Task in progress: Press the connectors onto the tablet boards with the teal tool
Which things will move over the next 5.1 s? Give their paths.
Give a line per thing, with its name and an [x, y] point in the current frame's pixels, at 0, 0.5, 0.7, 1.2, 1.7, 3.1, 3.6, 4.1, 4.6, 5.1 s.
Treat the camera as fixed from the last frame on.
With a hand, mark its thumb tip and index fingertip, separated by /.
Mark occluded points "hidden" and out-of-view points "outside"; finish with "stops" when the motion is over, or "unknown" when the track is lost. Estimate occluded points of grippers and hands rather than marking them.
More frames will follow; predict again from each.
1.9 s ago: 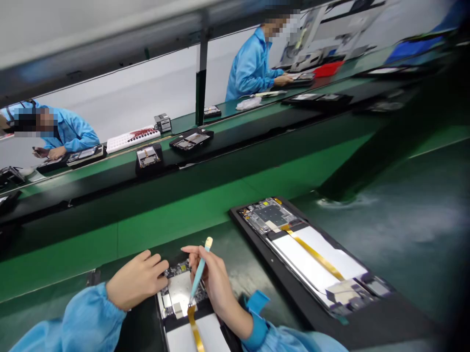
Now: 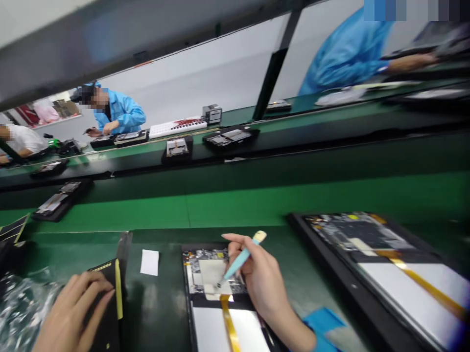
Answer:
teal tweezers: [242, 258] [245, 256] [246, 256] [246, 256] [245, 256] [244, 255] [214, 232] [219, 234] stops
left hand: [111, 300]/[113, 290] [190, 256]/[193, 259] [191, 255]/[195, 256] [193, 252]/[196, 253] [196, 254]/[197, 255] [185, 251]/[201, 246] [185, 273]/[192, 264] [183, 280]/[190, 265] [183, 278]/[190, 261] [187, 274]/[192, 261]
right hand: [242, 235]/[226, 236] [249, 232]/[228, 238] [247, 231]/[228, 237] [247, 232]/[227, 238] [245, 232]/[228, 237] [245, 234]/[228, 237] [201, 227]/[215, 232] [204, 231]/[215, 233] stops

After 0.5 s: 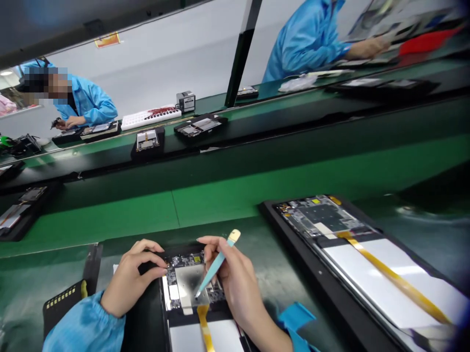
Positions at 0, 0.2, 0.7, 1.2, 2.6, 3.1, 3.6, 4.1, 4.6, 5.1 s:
teal tweezers: [217, 264] [217, 263] [217, 263] [216, 263] [216, 262] [185, 239] [190, 240] [191, 240] [190, 241] [197, 266]
left hand: [163, 265]/[166, 269] [164, 264]/[168, 265] [166, 261]/[169, 261] [169, 264]/[171, 263] [158, 261]/[174, 253] [156, 291]/[164, 278] [157, 294]/[164, 275] [157, 292]/[164, 271] [160, 290]/[166, 271] [153, 289]/[164, 274]
right hand: [219, 236]/[200, 243] [217, 236]/[199, 241] [217, 236]/[199, 242] [215, 236]/[199, 242] [216, 238]/[200, 241] [170, 236]/[187, 237] [174, 238]/[187, 238] [176, 238]/[188, 238] [176, 240]/[188, 239] [177, 264]/[179, 269]

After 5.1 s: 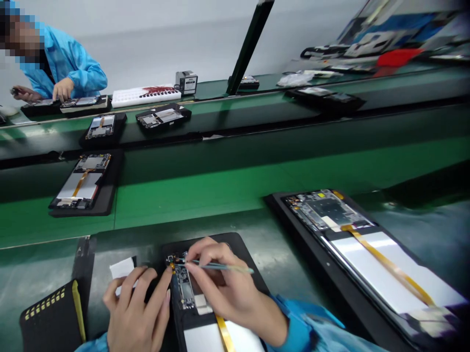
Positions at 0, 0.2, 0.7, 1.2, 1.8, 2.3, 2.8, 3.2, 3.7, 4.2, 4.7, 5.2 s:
teal tweezers: [219, 266] [219, 275] [204, 250] [201, 253] [212, 274] [212, 269] [211, 246] stops
left hand: [160, 288]/[170, 270] [161, 287]/[170, 270] [161, 287]/[169, 272] [159, 282]/[169, 285] [157, 277]/[169, 284] [157, 276]/[170, 283] [168, 287]/[170, 276] [169, 284]/[171, 274] stops
right hand: [192, 263]/[198, 270] [189, 266]/[192, 278] [186, 253]/[201, 252] [185, 258]/[200, 254] [187, 278]/[198, 285] [188, 270]/[200, 278] [187, 243]/[207, 251] [186, 243]/[208, 251] [184, 242]/[207, 252] [185, 243]/[207, 253] [185, 243]/[206, 252] [186, 241]/[208, 249]

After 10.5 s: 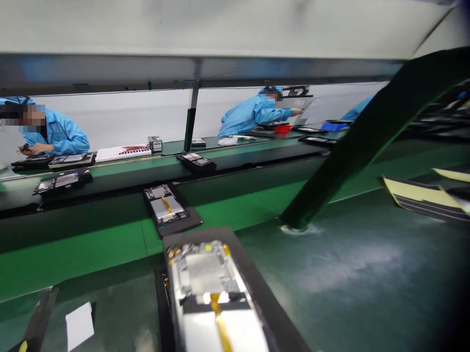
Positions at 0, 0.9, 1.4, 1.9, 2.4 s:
teal tweezers: hidden hidden [150, 292] [160, 310] [147, 321]

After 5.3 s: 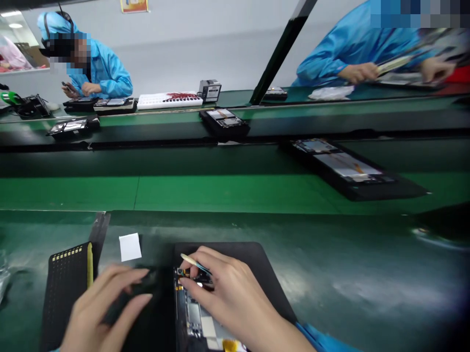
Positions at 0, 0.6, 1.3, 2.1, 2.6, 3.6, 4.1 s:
left hand: [152, 293]/[156, 270] [179, 278]/[181, 268] [182, 279]/[181, 269] stops

